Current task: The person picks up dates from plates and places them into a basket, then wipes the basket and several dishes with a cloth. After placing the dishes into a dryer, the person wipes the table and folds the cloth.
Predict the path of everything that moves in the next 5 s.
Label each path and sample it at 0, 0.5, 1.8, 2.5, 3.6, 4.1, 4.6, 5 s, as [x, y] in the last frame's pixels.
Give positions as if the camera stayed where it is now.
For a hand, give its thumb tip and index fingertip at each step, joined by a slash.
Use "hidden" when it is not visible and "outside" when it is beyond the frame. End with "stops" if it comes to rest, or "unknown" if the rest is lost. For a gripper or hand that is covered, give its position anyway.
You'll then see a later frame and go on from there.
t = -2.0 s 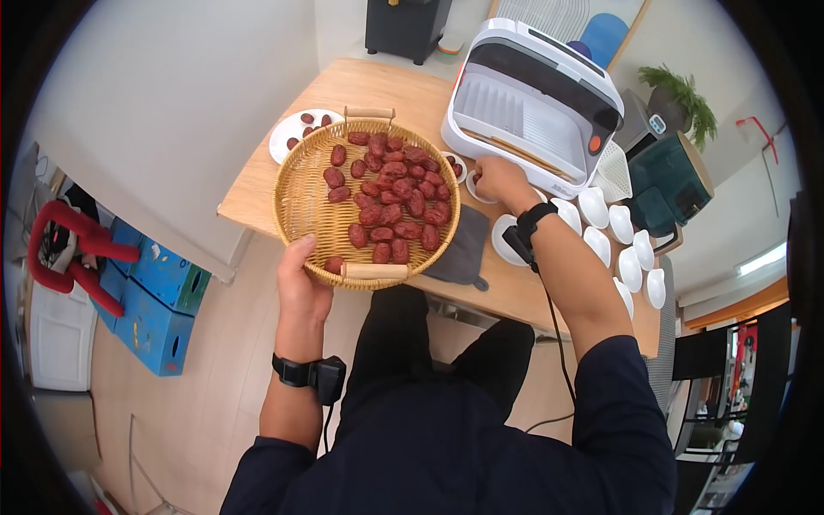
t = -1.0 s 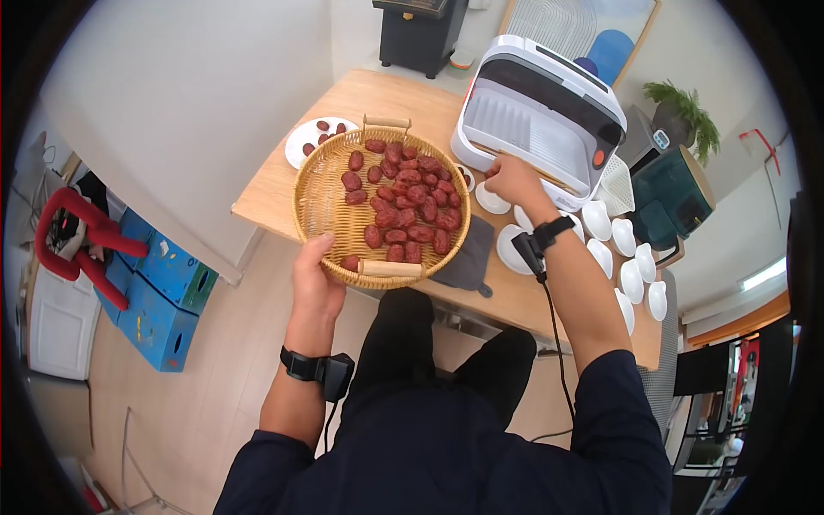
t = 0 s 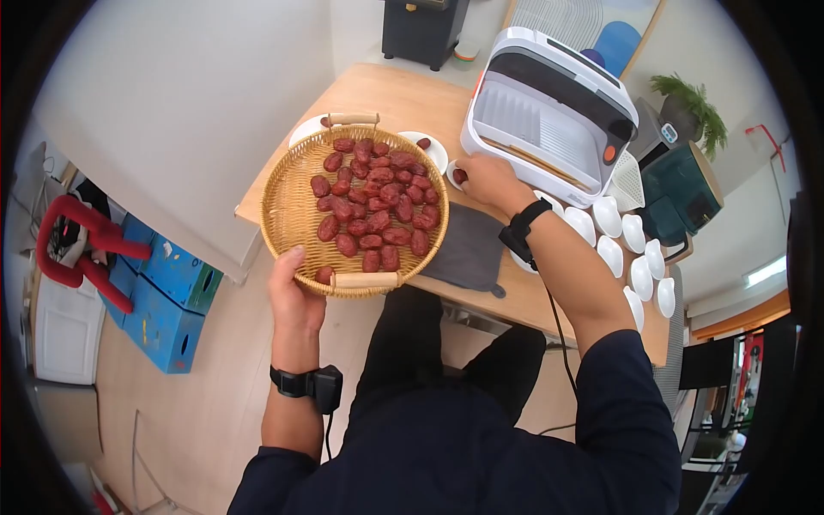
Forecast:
round wicker basket with handles: [355, 209] [353, 206] [359, 195] [300, 205] [344, 193] [306, 193] [310, 196] [334, 199]
small bunch of red dates: [460, 175] [458, 174] [405, 145] hidden hidden hidden hidden hidden
small bunch of red dates: [424, 143] [424, 143] hidden [403, 154] [333, 148] hidden hidden hidden
small bunch of red dates: hidden hidden hidden hidden hidden [405, 159] [407, 148] [311, 176]
left hand: [295, 249]/[304, 228] [297, 243]/[307, 221] [304, 228]/[312, 205] [250, 248]/[258, 227] [296, 223]/[307, 201] [253, 237]/[261, 214] [260, 240]/[267, 217] [288, 229]/[299, 203]
right hand: [464, 178]/[464, 174] [459, 177]/[465, 176] [408, 147]/[404, 140] [407, 165]/[404, 150] [327, 156]/[318, 142] [418, 165]/[415, 155] [409, 155]/[405, 148] [316, 185]/[306, 169]

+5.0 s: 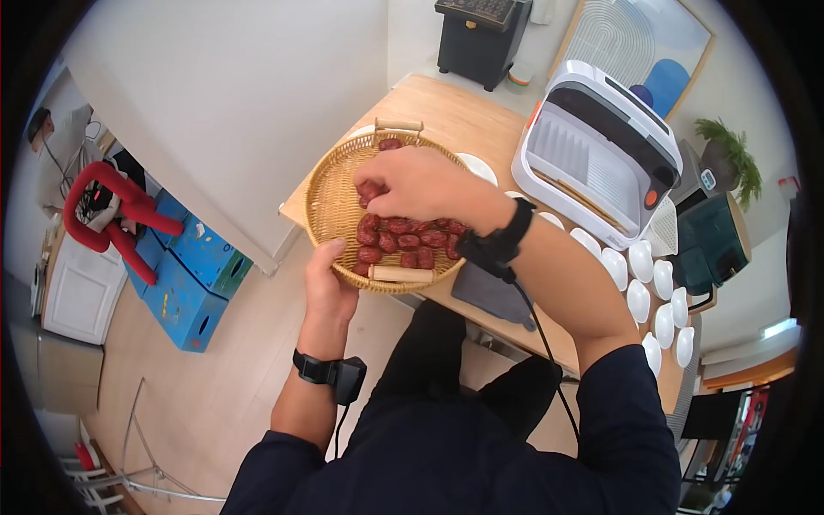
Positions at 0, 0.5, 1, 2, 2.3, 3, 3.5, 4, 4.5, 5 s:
round wicker basket with handles: [389, 215] [373, 216] [301, 231] [335, 233] [326, 233] [320, 232] [315, 231] [334, 230] [274, 242] [296, 238]
handful of red dates: [443, 230] [435, 232] [427, 234] [366, 235] hidden hidden hidden hidden hidden hidden
handful of red dates: hidden hidden [406, 231] hidden hidden [404, 227] [367, 179] hidden hidden hidden
handful of red dates: hidden hidden hidden hidden hidden hidden hidden hidden [399, 229] [412, 199]
left hand: [340, 239]/[353, 213] [316, 247]/[325, 217] [249, 276]/[251, 247] [284, 271]/[294, 238] [270, 276]/[276, 244] unknown
right hand: [375, 200]/[366, 182] [405, 178]/[396, 165] [432, 254]/[426, 229] [379, 265]/[363, 237] [423, 193]/[421, 178] [422, 216]/[403, 209] [380, 186]/[355, 171] [387, 155]/[375, 149] [408, 246]/[395, 236] [408, 218]/[403, 200]

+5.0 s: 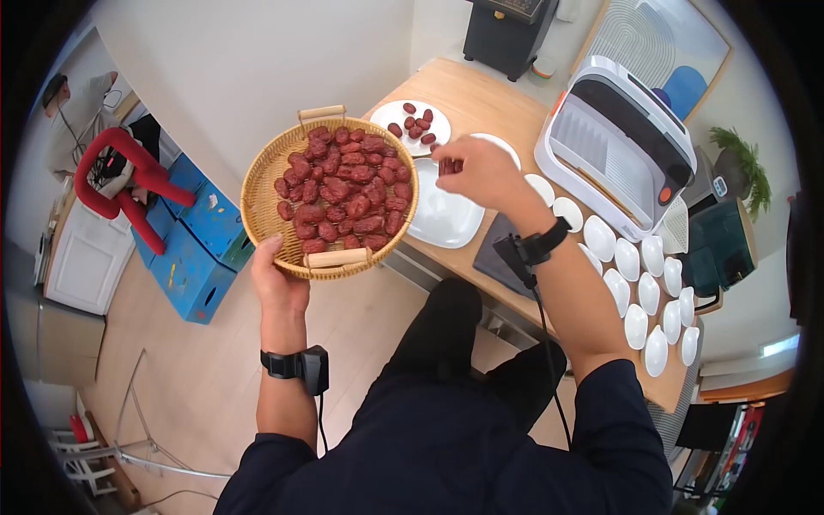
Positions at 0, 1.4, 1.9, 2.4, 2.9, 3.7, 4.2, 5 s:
round wicker basket with handles: [330, 196] [320, 197] [335, 182] [358, 177] [407, 173] [545, 170] [570, 193] [570, 205]
small bunch of red dates: [420, 127] [419, 125] [428, 131] [413, 105] [399, 134] hidden hidden hidden
small bunch of red dates: [395, 130] [395, 130] [395, 130] hidden hidden [411, 120] [407, 112] [501, 85]
left hand: [276, 237]/[281, 212] [272, 242]/[277, 217] [289, 222]/[294, 199] [308, 212]/[315, 191] [359, 196]/[370, 175] [419, 116]/[413, 127] [411, 119]/[409, 111] [524, 93]/[522, 92]
right hand: [445, 183]/[440, 166] [423, 135]/[420, 131] [430, 140]/[426, 135] [413, 116]/[410, 108] [403, 140]/[401, 127] [607, 206]/[600, 185] [631, 233]/[624, 211] [625, 243]/[622, 221]

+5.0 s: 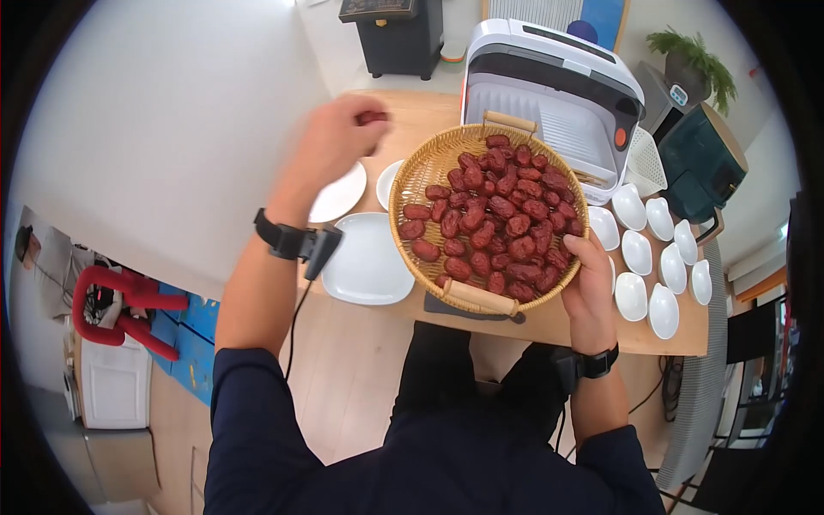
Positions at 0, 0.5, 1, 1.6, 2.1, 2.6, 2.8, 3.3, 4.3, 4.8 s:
round wicker basket with handles: [489, 218] [485, 228] [500, 238] [510, 254] [529, 251] [498, 235] [420, 172] [371, 104] [381, 113] [381, 118]
left hand: [382, 125]/[382, 122] [378, 125]/[374, 120] [337, 164]/[333, 155] [495, 186]/[507, 161] [436, 293]/[437, 268] [430, 288]/[438, 273] [354, 223]/[366, 214] [358, 124]/[362, 121] [364, 121]/[360, 120] [474, 260]/[468, 243]
right hand: [569, 237]/[562, 208] [568, 254]/[560, 221] [582, 263]/[574, 230] [589, 280]/[584, 245] [608, 285]/[604, 249] [609, 265]/[589, 247] [577, 303]/[562, 312] [554, 317]/[557, 332] stops

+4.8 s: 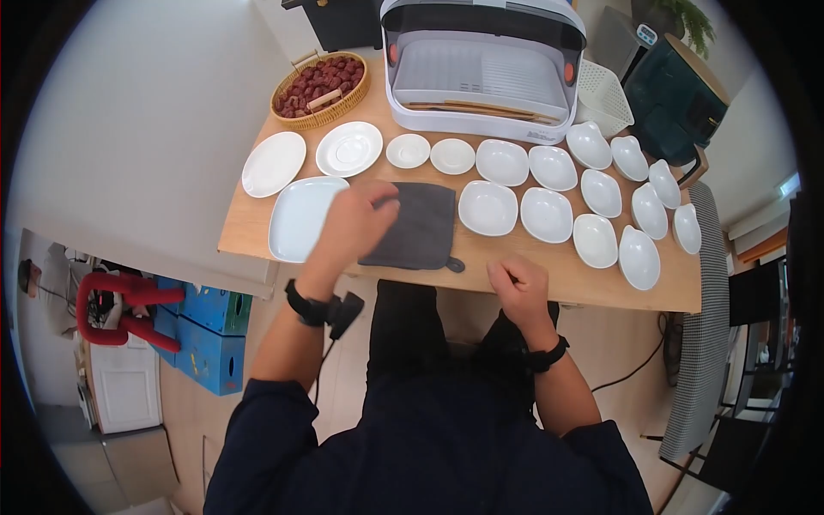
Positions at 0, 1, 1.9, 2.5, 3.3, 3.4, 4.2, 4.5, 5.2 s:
large pale blue square plate: [306, 219] [313, 218] [403, 180] [429, 165] [406, 150] [416, 154] [400, 91] [440, 144] [425, 165]
dark gray cloth: [415, 227] [403, 227] [445, 153] [459, 271] [505, 240] [512, 194] [369, 175] [420, 82] [530, 152]
left hand: [393, 205]/[390, 191] [281, 236]/[268, 238] [344, 176]/[355, 160] [361, 157]/[371, 141] [336, 146]/[355, 137] [351, 148]/[374, 139] [413, 144]/[452, 146] [412, 147]/[441, 144] [363, 150]/[392, 135]
right hand: [491, 265]/[497, 277] [394, 264]/[394, 239] [471, 182]/[460, 147] [488, 266]/[468, 236] [515, 240]/[502, 214] [529, 199]/[528, 163] [341, 277]/[348, 186] [454, 100]/[429, 85] [506, 160]/[513, 141]

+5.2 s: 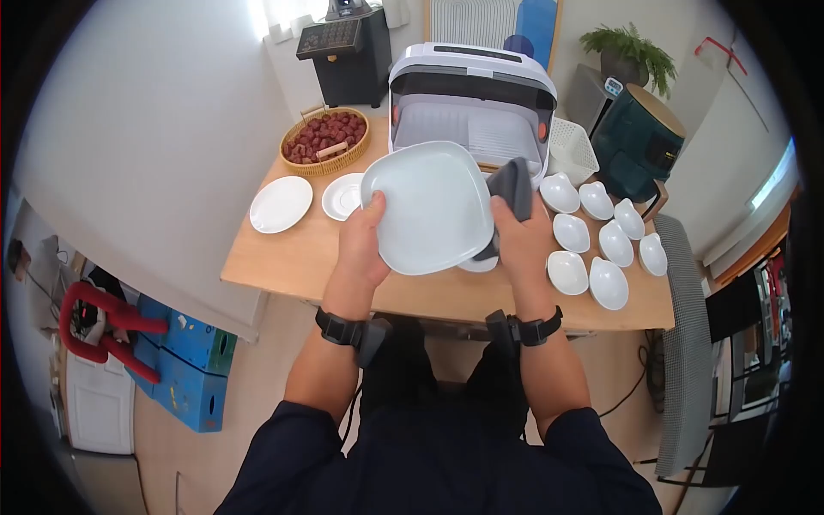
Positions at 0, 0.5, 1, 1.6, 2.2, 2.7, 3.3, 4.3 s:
large pale blue square plate: [427, 207] [443, 218] [415, 218] [413, 212] [393, 210] [403, 210] [399, 211] [383, 197]
dark gray cloth: [510, 197] [440, 194] [486, 210] [416, 234] [451, 210] [440, 208] [408, 292] [473, 283]
left hand: [381, 191]/[401, 182] [371, 184]/[408, 177] [354, 189]/[394, 182] [343, 186]/[384, 182] [337, 185]/[367, 174] [341, 184]/[377, 173] [351, 188]/[371, 181] [329, 177]/[350, 166]
right hand: [492, 202]/[497, 188] [408, 242]/[409, 205] [477, 240]/[465, 230] [406, 284]/[388, 262] [451, 232]/[445, 221] [442, 191]/[443, 167] [414, 286]/[395, 284] [470, 259]/[462, 241]

